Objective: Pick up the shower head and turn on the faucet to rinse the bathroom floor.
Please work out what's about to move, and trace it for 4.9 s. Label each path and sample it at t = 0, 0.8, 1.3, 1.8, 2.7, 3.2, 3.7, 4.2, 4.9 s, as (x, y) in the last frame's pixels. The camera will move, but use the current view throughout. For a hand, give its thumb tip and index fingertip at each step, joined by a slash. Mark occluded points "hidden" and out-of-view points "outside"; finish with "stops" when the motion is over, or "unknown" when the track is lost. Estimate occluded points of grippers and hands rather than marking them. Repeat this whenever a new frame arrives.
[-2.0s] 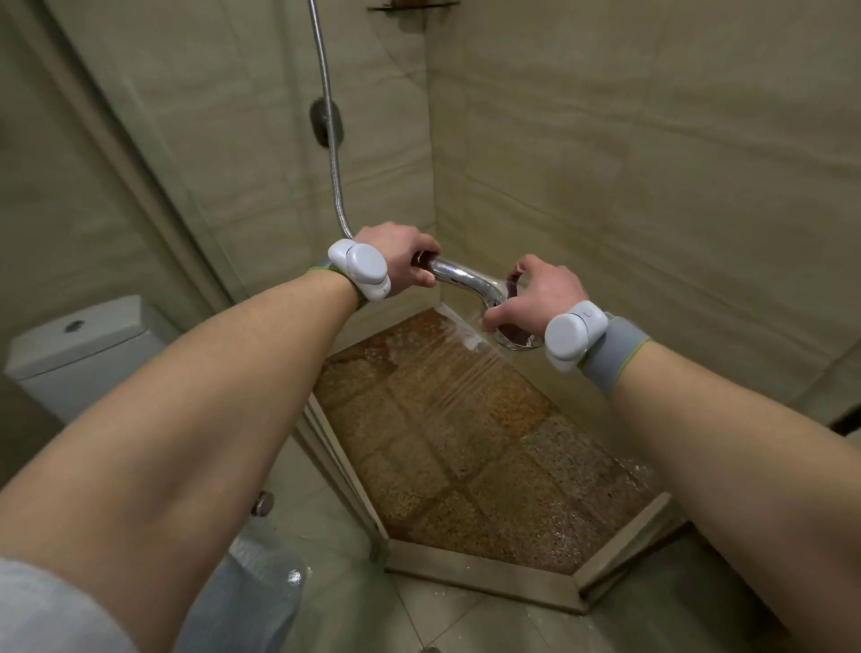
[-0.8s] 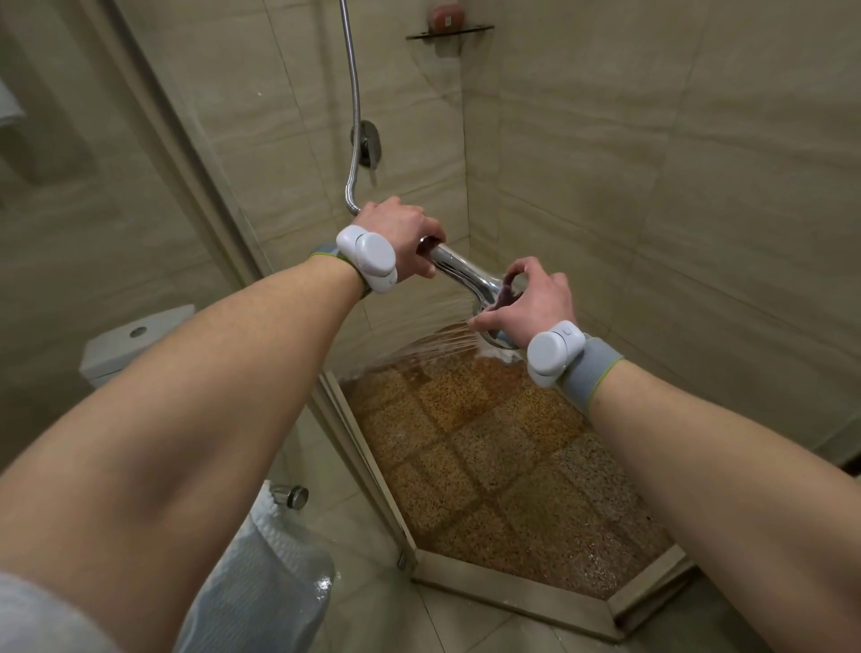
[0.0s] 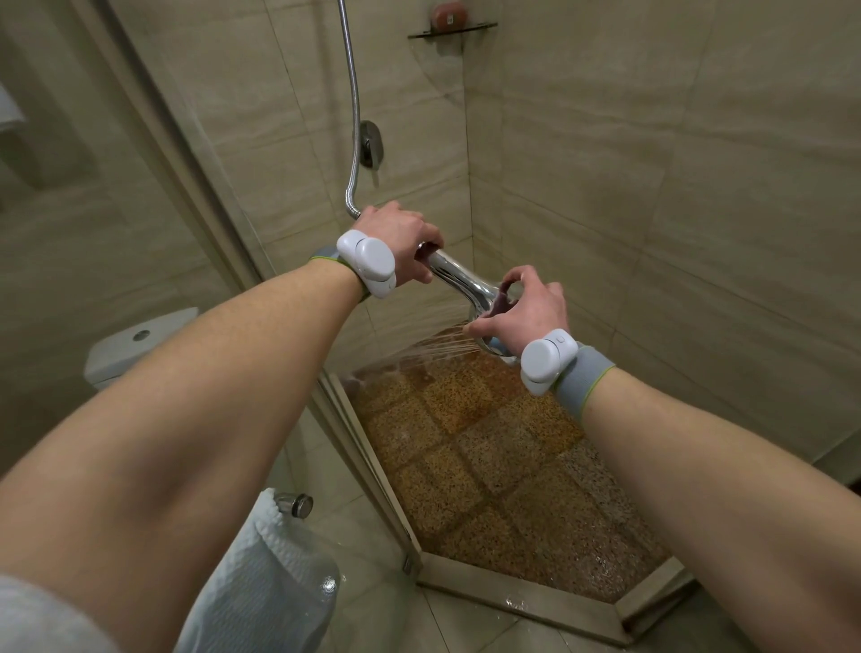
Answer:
chrome handheld shower head: (471, 287) (470, 287) (466, 296) (465, 295) (480, 287) (490, 275) (520, 263) (535, 257) (532, 255)
left hand: (434, 275)/(434, 251) (433, 275)/(435, 251) (426, 285)/(426, 264) (426, 285)/(428, 261) (443, 275)/(443, 255) (456, 271)/(455, 250) (486, 261)/(486, 239) (496, 257)/(497, 234) (493, 256)/(493, 231)
right hand: (462, 328)/(500, 285) (460, 329)/(500, 286) (463, 331)/(497, 289) (459, 333)/(497, 289) (474, 323)/(508, 286) (488, 310)/(522, 270) (527, 296)/(558, 255) (541, 291)/(576, 247) (540, 291)/(571, 248)

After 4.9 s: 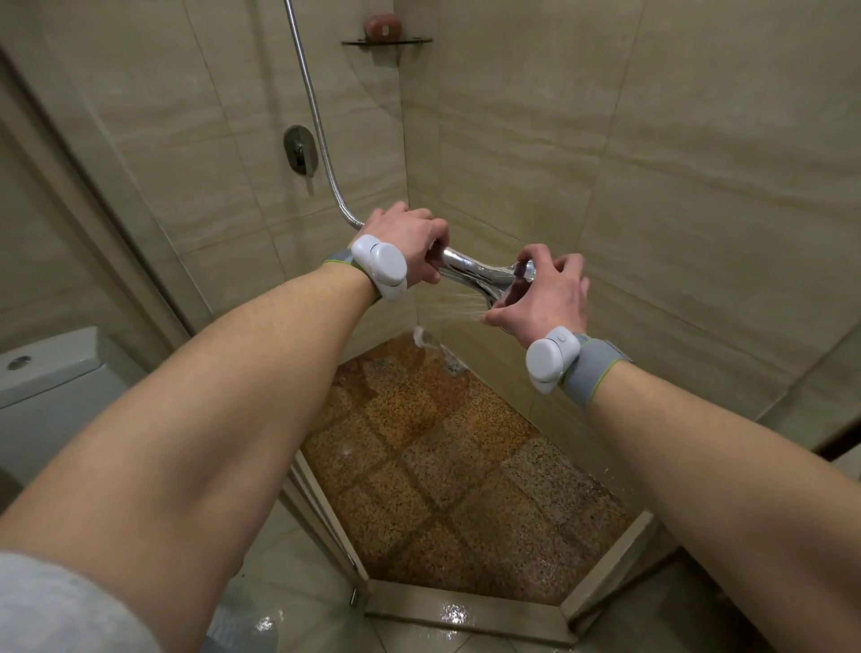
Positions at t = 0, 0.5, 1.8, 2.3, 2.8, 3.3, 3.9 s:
chrome handheld shower head: (480, 275) (475, 274) (565, 308) (617, 289) (547, 308) (471, 310) (432, 245)
left hand: (441, 275)/(440, 250) (436, 274)/(435, 249) (522, 320)/(519, 305) (563, 299)/(567, 292) (501, 301)/(497, 296) (439, 298)/(435, 286) (409, 245)/(405, 231)
right hand: (489, 311)/(518, 268) (487, 309)/(514, 265) (581, 335)/(596, 287) (628, 321)/(648, 278) (543, 334)/(568, 304) (468, 339)/(494, 312) (440, 266)/(450, 236)

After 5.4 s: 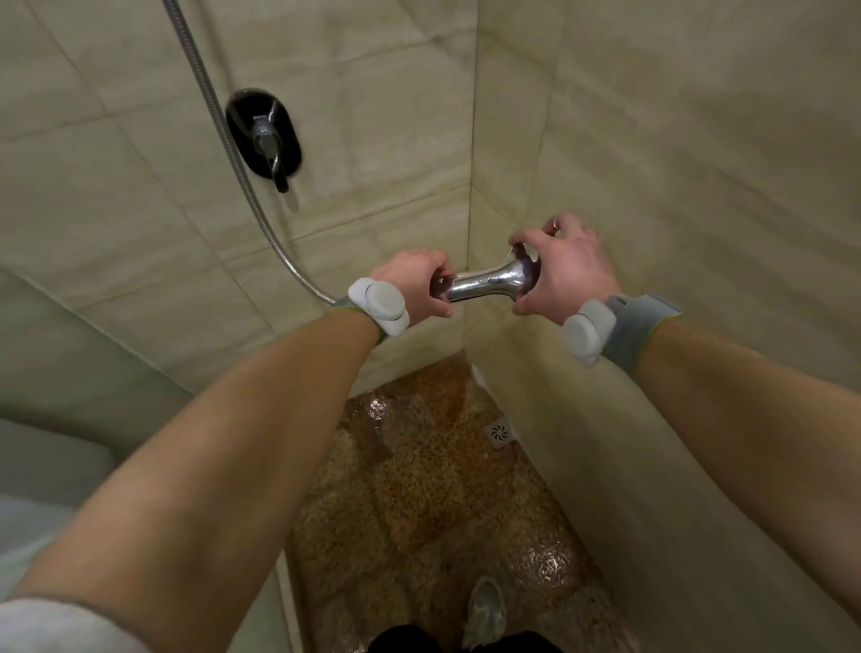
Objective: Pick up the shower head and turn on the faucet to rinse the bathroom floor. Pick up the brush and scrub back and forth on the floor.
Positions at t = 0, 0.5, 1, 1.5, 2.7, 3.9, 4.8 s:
chrome handheld shower head: (494, 281) (430, 240) (334, 200) (330, 201) outside outside outside
chrome faucet lever: (274, 162) (274, 162) (271, 160) (273, 160) (252, 112) stops
left hand: (452, 308)/(446, 283) (387, 260)/(385, 240) (298, 215)/(293, 196) (297, 206)/(296, 190) outside outside outside
right hand: (517, 303)/(514, 241) (447, 264)/(445, 204) (344, 213)/(343, 167) (340, 212)/(338, 169) outside outside outside

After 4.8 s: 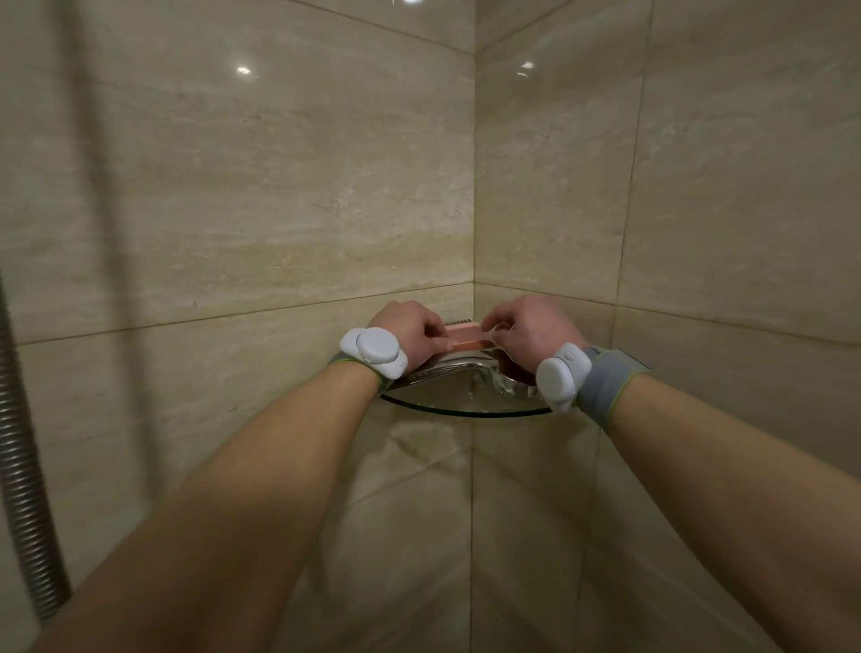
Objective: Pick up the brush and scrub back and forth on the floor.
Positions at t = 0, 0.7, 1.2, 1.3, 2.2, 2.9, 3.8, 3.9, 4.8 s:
salmon-pink scrub brush: (465, 338) (460, 334) (459, 335) (459, 330) (446, 307) (455, 596) outside outside outside
left hand: (451, 341)/(445, 340) (451, 335)/(452, 332) (452, 333)/(451, 306) (450, 328)/(455, 298) (426, 290)/(424, 268) (427, 558)/(419, 543) outside outside outside
right hand: (503, 330)/(484, 330) (485, 341)/(463, 336) (483, 323)/(463, 318) (481, 321)/(464, 308) (453, 326)/(452, 277) (439, 640)/(448, 558) outside outside outside

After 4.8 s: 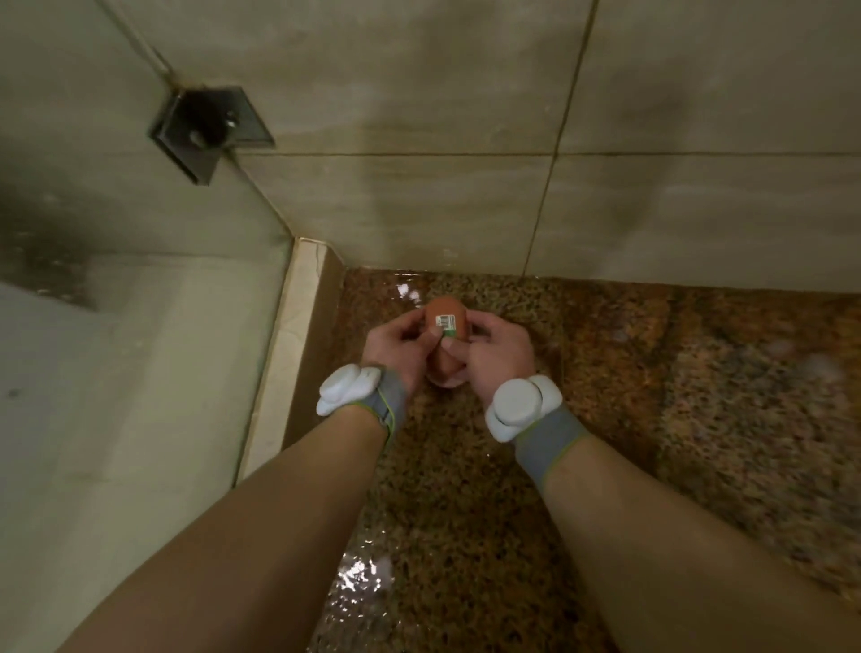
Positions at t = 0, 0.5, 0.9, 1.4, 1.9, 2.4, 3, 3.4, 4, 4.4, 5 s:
salmon-pink scrub brush: (447, 339) (606, 325) outside outside (846, 375) outside outside (613, 514) (377, 526) (438, 527) (818, 606)
left hand: (437, 328)/(427, 308) (600, 309)/(595, 284) outside/(859, 369) outside (855, 365)/(829, 339) outside outside (596, 507)/(600, 494) (370, 510)/(361, 486) (429, 513)/(415, 485) (827, 588)/(798, 556)
right hand: (444, 346)/(456, 313) (598, 330)/(614, 311) (845, 421)/outside outside (847, 400)/outside outside outside (611, 538)/(621, 492) (363, 554)/(382, 498) (431, 548)/(452, 492) (826, 632)/(824, 581)

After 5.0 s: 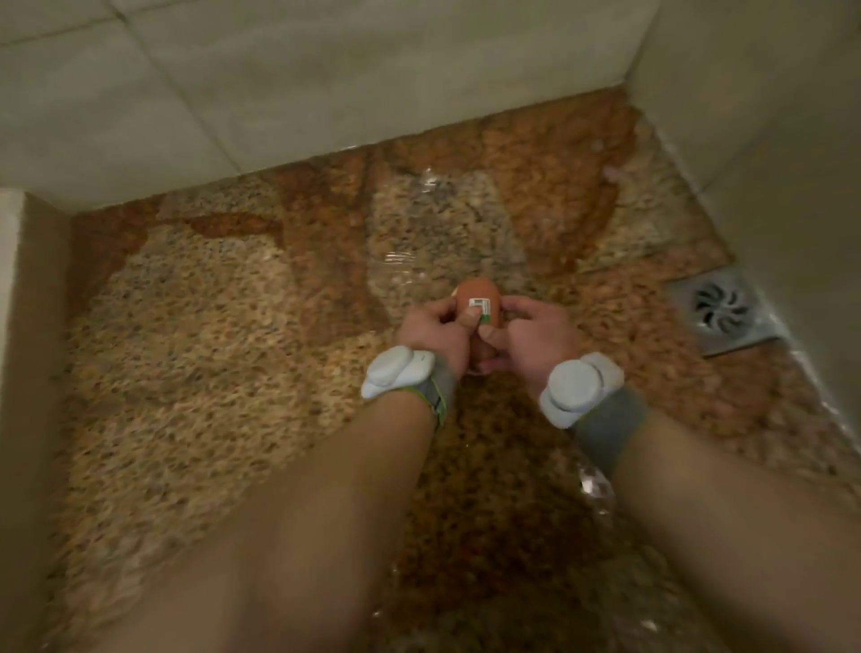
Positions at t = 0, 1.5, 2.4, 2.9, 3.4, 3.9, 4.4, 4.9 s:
salmon-pink scrub brush: (478, 323) (67, 605) (544, 419) (711, 425) (742, 460) (829, 447) outside outside
left hand: (472, 305)/(465, 298) (48, 596)/(54, 577) (538, 404)/(521, 390) (713, 435)/(699, 360) (733, 482)/(732, 425) (826, 434)/(829, 382) outside outside
right hand: (478, 335)/(481, 306) (68, 641)/(60, 591) (555, 440)/(544, 395) (721, 443)/(711, 391) (728, 484)/(735, 440) (824, 455)/(848, 443) outside outside

